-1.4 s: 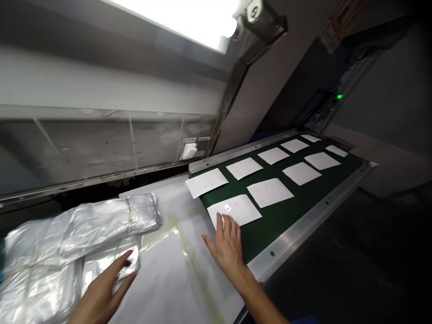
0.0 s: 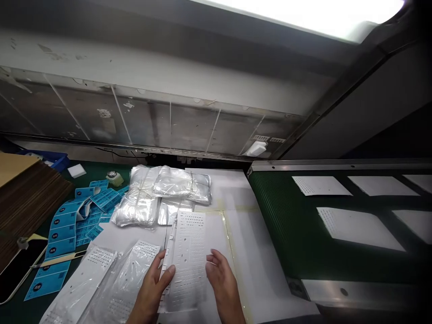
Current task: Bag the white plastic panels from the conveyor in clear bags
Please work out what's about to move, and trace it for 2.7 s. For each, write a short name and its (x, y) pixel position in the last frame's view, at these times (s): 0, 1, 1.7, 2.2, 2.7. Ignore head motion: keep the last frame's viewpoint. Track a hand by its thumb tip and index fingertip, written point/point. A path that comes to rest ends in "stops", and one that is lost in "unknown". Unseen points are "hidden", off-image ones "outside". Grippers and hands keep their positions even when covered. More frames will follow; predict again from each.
stacked white plastic panels: (187, 261) (185, 288) (207, 269) (220, 256) (218, 251)
left hand: (173, 261)/(169, 246) (173, 290)/(187, 264) (193, 269)/(191, 260) (194, 222)/(194, 224) (190, 219)/(187, 219)
right hand: (209, 265)/(211, 254) (218, 256)/(221, 241) (222, 271)/(213, 266) (223, 257)/(231, 247) (224, 268)/(221, 246)

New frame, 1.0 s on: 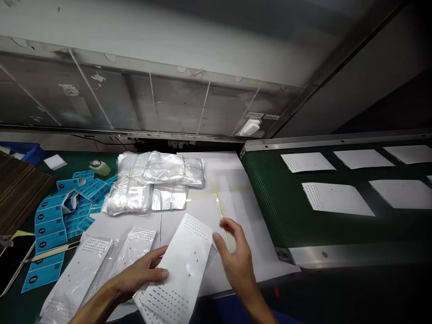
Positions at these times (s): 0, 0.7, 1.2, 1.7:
stacked white plastic panels: (179, 270) (202, 249) (215, 235) (213, 230)
left hand: (167, 274)/(181, 247) (188, 251)/(187, 241) (189, 206)/(189, 208) (185, 203)/(182, 203)
right hand: (211, 237)/(214, 222) (217, 250)/(209, 245) (218, 236)/(225, 226) (219, 245)/(216, 225)

